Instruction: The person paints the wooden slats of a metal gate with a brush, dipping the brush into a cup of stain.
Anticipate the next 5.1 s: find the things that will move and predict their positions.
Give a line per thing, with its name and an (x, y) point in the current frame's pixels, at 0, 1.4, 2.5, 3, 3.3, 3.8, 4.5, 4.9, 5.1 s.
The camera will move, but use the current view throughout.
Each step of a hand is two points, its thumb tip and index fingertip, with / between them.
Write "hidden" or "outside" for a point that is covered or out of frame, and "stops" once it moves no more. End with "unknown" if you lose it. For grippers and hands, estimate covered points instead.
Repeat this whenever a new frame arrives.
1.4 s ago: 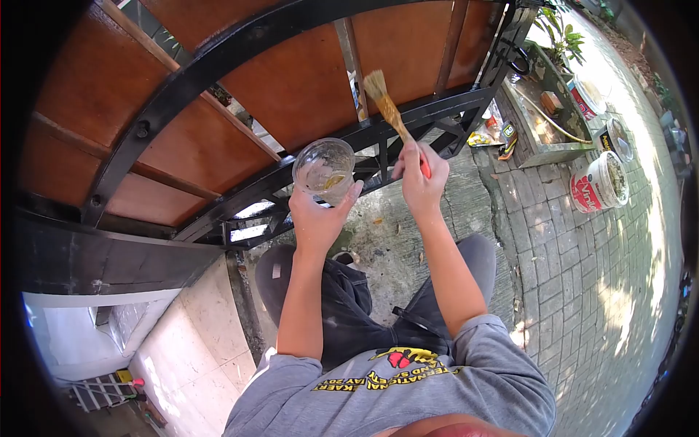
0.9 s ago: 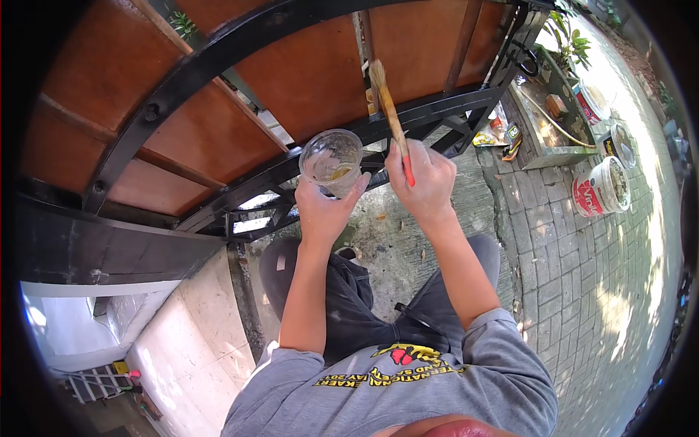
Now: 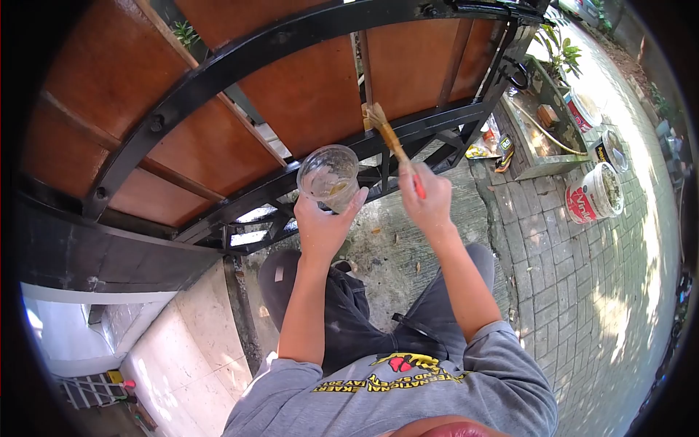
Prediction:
wooden paintbrush with red handle tip: (396, 147) (393, 153) (416, 105) (466, 115) (455, 104) (447, 122) (426, 128) (455, 116) (471, 116)
clear plastic cup of stain: (329, 178) (320, 178) (313, 179) (323, 177) (324, 176) (336, 179) (348, 178) (358, 171) (353, 172)
left hand: (364, 194)/(328, 172) (355, 193)/(321, 173) (349, 192)/(316, 173) (356, 191)/(325, 171) (358, 190)/(325, 170) (364, 196)/(328, 175) (378, 198)/(342, 175) (390, 192)/(356, 166) (386, 191)/(353, 167)
right hand: (402, 168)/(410, 179) (397, 175)/(409, 180) (427, 121)/(412, 138) (462, 136)/(445, 143) (458, 119)/(449, 134) (447, 136)/(442, 147) (424, 149)/(422, 151) (459, 132)/(461, 143) (470, 128)/(473, 144)

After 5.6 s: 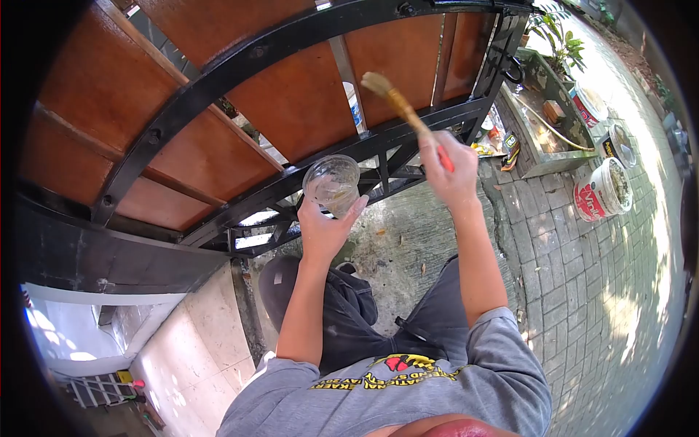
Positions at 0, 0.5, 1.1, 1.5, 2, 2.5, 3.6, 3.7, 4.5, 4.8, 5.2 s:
wooden paintbrush with red handle tip: (412, 118) (409, 119) (399, 136) (442, 105) (428, 141) (440, 111) (419, 131) (417, 138) (441, 130) (396, 159) (437, 123)
right hand: (423, 137)/(425, 145) (415, 141)/(426, 151) (405, 156)/(418, 167) (455, 119)/(444, 144) (445, 146)/(446, 173) (455, 123)/(447, 149) (427, 139)/(423, 169) (431, 143)/(426, 175) (436, 139)/(433, 165) (399, 167)/(401, 190) (444, 126)/(449, 124)

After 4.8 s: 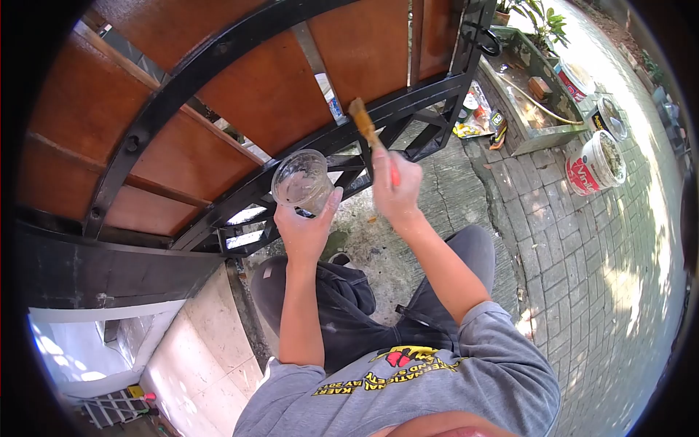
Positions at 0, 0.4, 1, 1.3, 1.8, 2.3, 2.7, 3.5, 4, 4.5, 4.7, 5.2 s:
wooden paintbrush with red handle tip: (374, 141) (413, 101) (381, 106) (414, 82) (416, 83) (398, 91) (377, 94) (408, 100) (412, 103) (435, 41) (442, 29) (403, 96)
clear plastic cup of stain: (303, 182) (303, 183) (314, 188) (316, 189) (313, 192) (317, 187) (320, 182) (315, 179) (322, 183) (333, 184) (333, 184) (337, 180)
left hand: (337, 192)/(305, 177) (337, 195)/(301, 179) (347, 200)/(311, 182) (347, 203)/(310, 183) (344, 205)/(308, 186) (348, 200)/(313, 181) (351, 196)/(317, 178) (347, 193)/(312, 176) (354, 197)/(317, 179) (367, 203)/(329, 179) (367, 203)/(330, 179) (371, 198)/(333, 175)
right hand: (377, 149)/(382, 173) (420, 103)/(426, 101) (382, 108)/(389, 101) (414, 85)/(425, 75) (419, 80)/(429, 77) (403, 90)/(410, 81) (385, 99)/(394, 91) (415, 112)/(425, 109) (411, 118)/(419, 121) (439, 50)/(451, 50) (442, 45)/(457, 48) (405, 108)/(414, 105)

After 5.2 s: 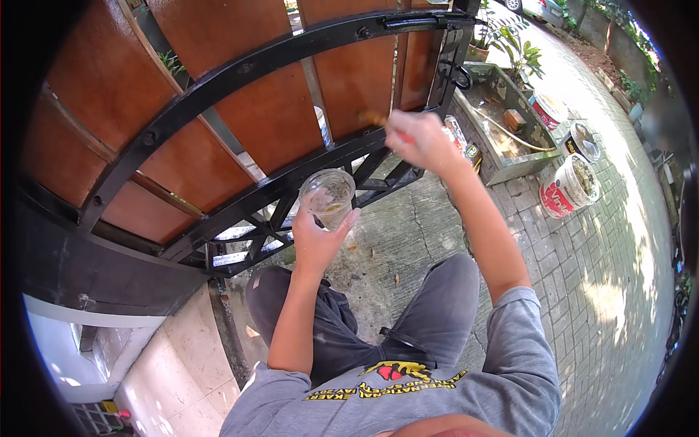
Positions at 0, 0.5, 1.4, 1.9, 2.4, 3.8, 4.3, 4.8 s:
wooden paintbrush with red handle tip: (388, 125) (351, 121) (381, 106) (369, 111) (417, 83) (383, 157) (376, 117) (378, 108)
clear plastic cup of stain: (328, 197) (325, 199) (320, 201) (312, 206) (316, 207) (313, 199) (313, 203) (320, 196)
left hand: (357, 214)/(324, 193) (353, 213)/(323, 193) (347, 216)/(318, 197) (341, 219)/(310, 202) (343, 222)/(311, 202) (342, 213)/(311, 195) (341, 215)/(310, 198) (349, 211)/(316, 193)
right hand: (389, 135)/(396, 132) (350, 133)/(361, 139) (384, 122)/(396, 128) (379, 116)/(382, 130) (430, 92)/(429, 106) (390, 159)/(399, 167) (380, 126)/(389, 130) (379, 122)/(395, 127)

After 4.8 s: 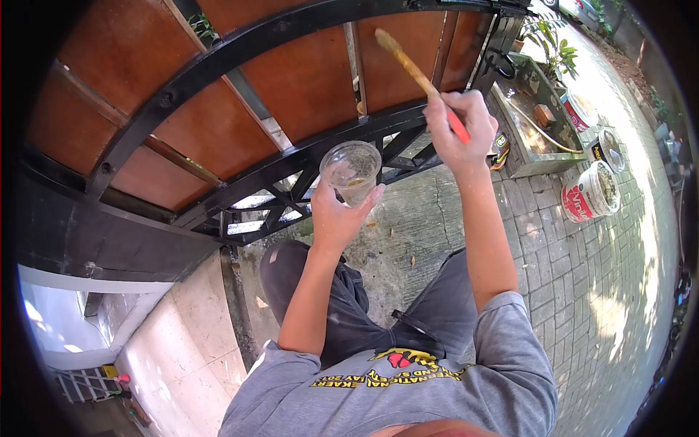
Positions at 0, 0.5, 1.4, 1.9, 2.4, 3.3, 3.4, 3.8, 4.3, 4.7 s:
wooden paintbrush with red handle tip: (425, 85) (409, 114) (439, 64) (407, 115) (437, 109) (437, 211) (427, 215) (401, 206) (422, 199) (420, 204)
clear plastic cup of stain: (351, 172) (349, 167) (358, 170) (345, 172) (339, 172) (365, 182) (374, 185) (383, 193) (376, 189) (380, 194)
left hand: (381, 190)/(346, 167) (380, 185)/(347, 162) (389, 192)/(354, 166) (380, 192)/(344, 168) (373, 189)/(338, 169) (379, 192)/(360, 164) (382, 194)/(368, 165) (385, 203)/(371, 170) (382, 200)/(366, 171) (389, 206)/(374, 176)
right hand: (425, 100)/(441, 107) (414, 128)/(431, 129) (442, 78)/(454, 76) (406, 134)/(417, 131) (438, 120)/(446, 129) (447, 226)/(466, 219) (434, 224)/(454, 218) (400, 220)/(417, 218) (449, 204)/(453, 210) (454, 212)/(444, 215)

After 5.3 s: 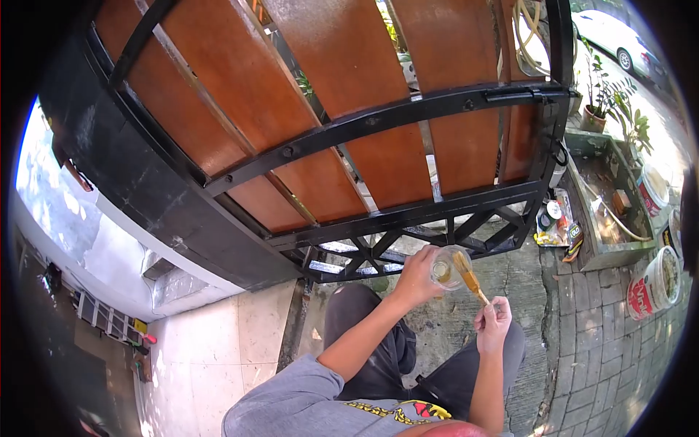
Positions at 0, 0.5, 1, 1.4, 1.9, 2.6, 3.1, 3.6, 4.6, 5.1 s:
wooden paintbrush with red handle tip: (475, 286) (522, 309) (530, 306) (549, 287) (547, 203) (537, 158) (525, 179) (524, 194) (508, 156) (506, 139)
clear plastic cup of stain: (448, 269) (494, 286) (509, 279) (517, 262) (561, 263) hidden hidden (555, 268) hidden hidden
left hand: (451, 284)/(445, 251) (497, 303)/(496, 268) (514, 300)/(517, 265) (524, 284)/(522, 248) (553, 280)/(560, 260) (546, 274)/(550, 255) (546, 276)/(551, 254) (542, 283)/(546, 258) unknown
right hand: (488, 303)/(491, 303) (529, 328)/(528, 329) (545, 331)/(540, 332) (554, 315)/(548, 305) (559, 222)/(563, 233) (542, 174)/(547, 171) (530, 193)/(533, 193) (530, 195)/(528, 202) (505, 167)/(509, 156) (505, 153)/(506, 137)

